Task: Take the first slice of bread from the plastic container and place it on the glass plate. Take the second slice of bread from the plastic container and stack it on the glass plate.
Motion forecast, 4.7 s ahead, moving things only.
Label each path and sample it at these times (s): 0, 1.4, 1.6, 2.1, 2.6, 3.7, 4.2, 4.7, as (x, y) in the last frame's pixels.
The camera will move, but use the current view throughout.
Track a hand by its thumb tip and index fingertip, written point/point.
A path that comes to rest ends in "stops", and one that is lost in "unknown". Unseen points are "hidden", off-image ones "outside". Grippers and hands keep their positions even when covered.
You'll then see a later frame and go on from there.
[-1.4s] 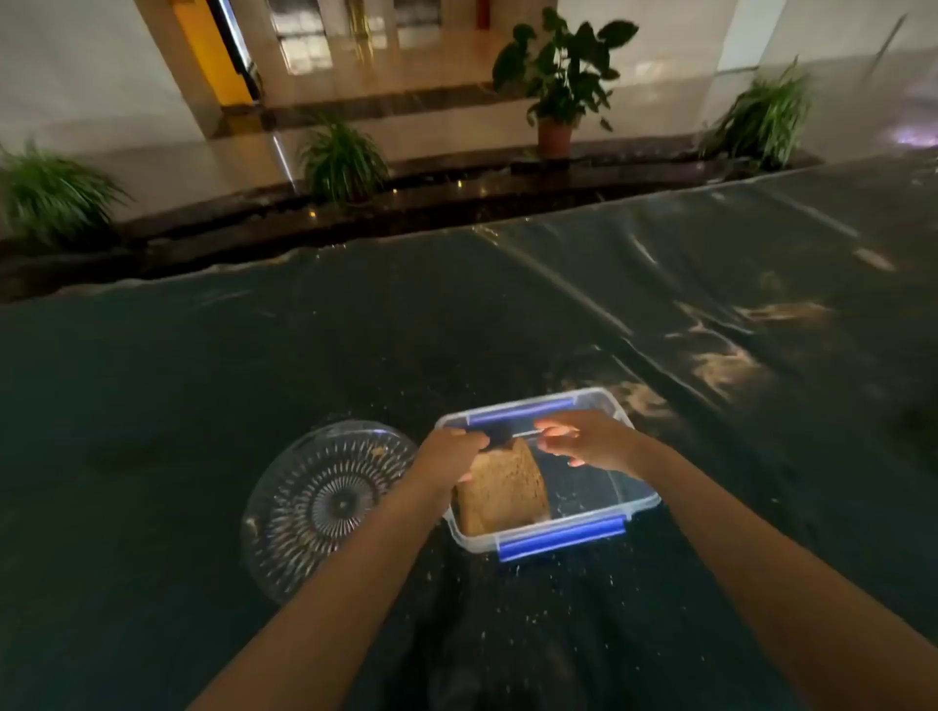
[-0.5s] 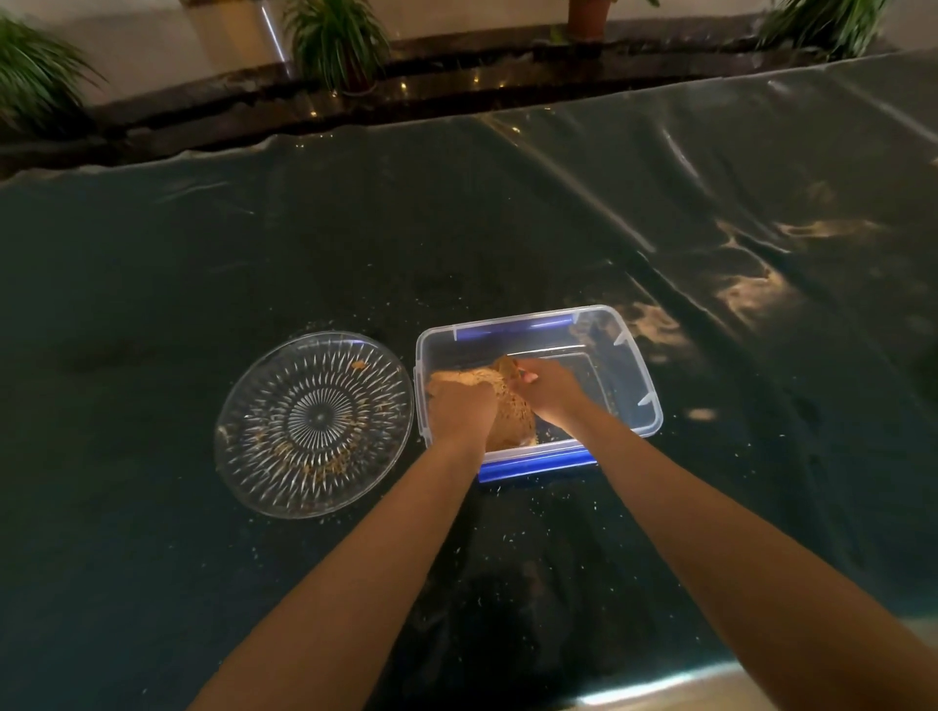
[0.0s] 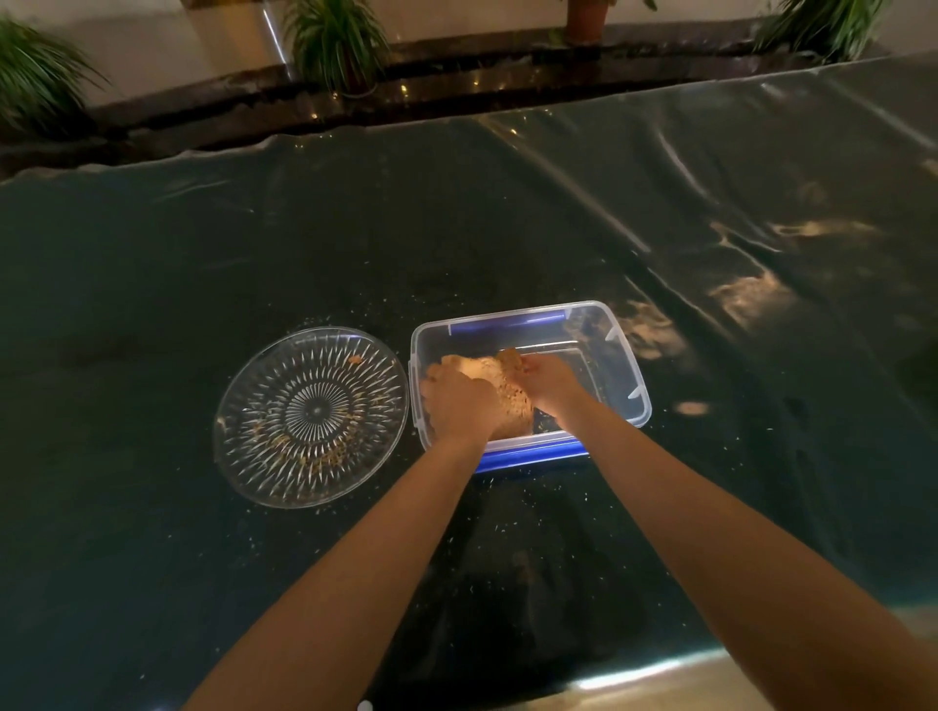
slice of brown bread: (490, 391) (309, 266) (293, 310) (314, 377) (317, 383) (305, 385) stops
cracked slice of brown bread: hidden (474, 403) (474, 403) (474, 403) (474, 403) (474, 403) (477, 399) (494, 399)
left hand: (463, 385)/(439, 373) (253, 255)/(261, 229) (245, 298)/(263, 280) (267, 369)/(294, 359) (266, 383)/(268, 357) (478, 368)/(476, 366) (482, 386)/(428, 377) (476, 378)/(475, 386)
right hand: (503, 356)/(507, 373) (332, 225)/(344, 211) (314, 276)/(324, 271) (325, 342)/(326, 366) (324, 363)/(356, 344) (502, 343)/(502, 341) (499, 371)/(504, 374) (501, 379)/(512, 374)

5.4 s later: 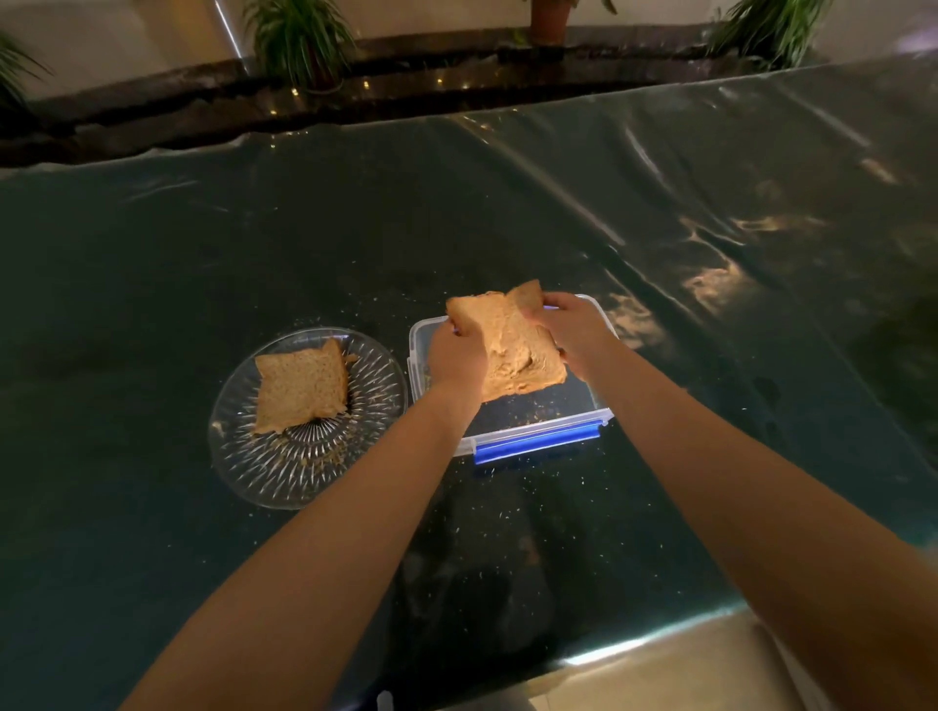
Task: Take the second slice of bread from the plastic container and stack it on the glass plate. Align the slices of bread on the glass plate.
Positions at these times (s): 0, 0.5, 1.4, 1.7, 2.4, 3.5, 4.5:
slice of brown bread: (300, 387) (300, 387) hidden hidden hidden (301, 363) (291, 349)
cracked slice of brown bread: (506, 343) (387, 325) (304, 384) (304, 386) (300, 371) (301, 376) (301, 393)
left hand: (469, 325)/(473, 327) (349, 317)/(361, 304) (265, 380)/(276, 378) (272, 386)/(275, 376) (278, 373)/(276, 358) (278, 378)/(274, 382) (275, 399)/(280, 398)
right hand: (522, 299)/(518, 307) (407, 301)/(403, 291) (326, 356)/(335, 356) (325, 357)/(342, 358) (315, 359)/(336, 333) (315, 364)/(335, 346) (319, 378)/(329, 367)

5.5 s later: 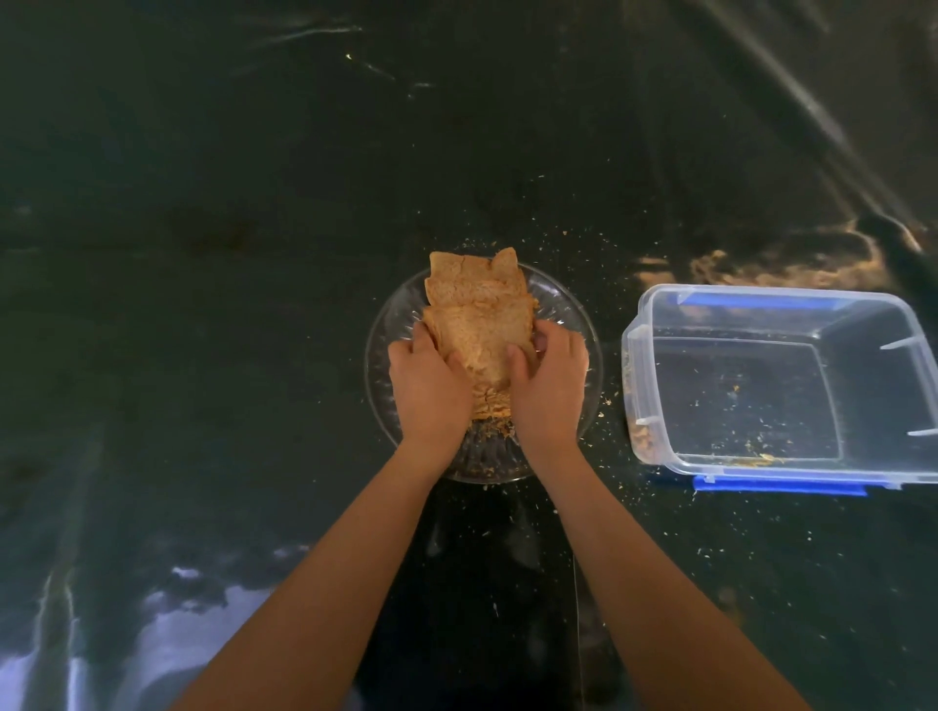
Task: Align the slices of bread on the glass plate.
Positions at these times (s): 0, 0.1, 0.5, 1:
cracked slice of brown bread: (481, 359) (481, 363) (481, 382) (483, 384)
left hand: (450, 350)/(421, 324) (452, 353)/(417, 318) (454, 379)/(433, 355) (453, 381)/(426, 340)
right hand: (510, 343)/(531, 319) (515, 352)/(529, 328) (518, 373)/(530, 356) (515, 377)/(528, 363)

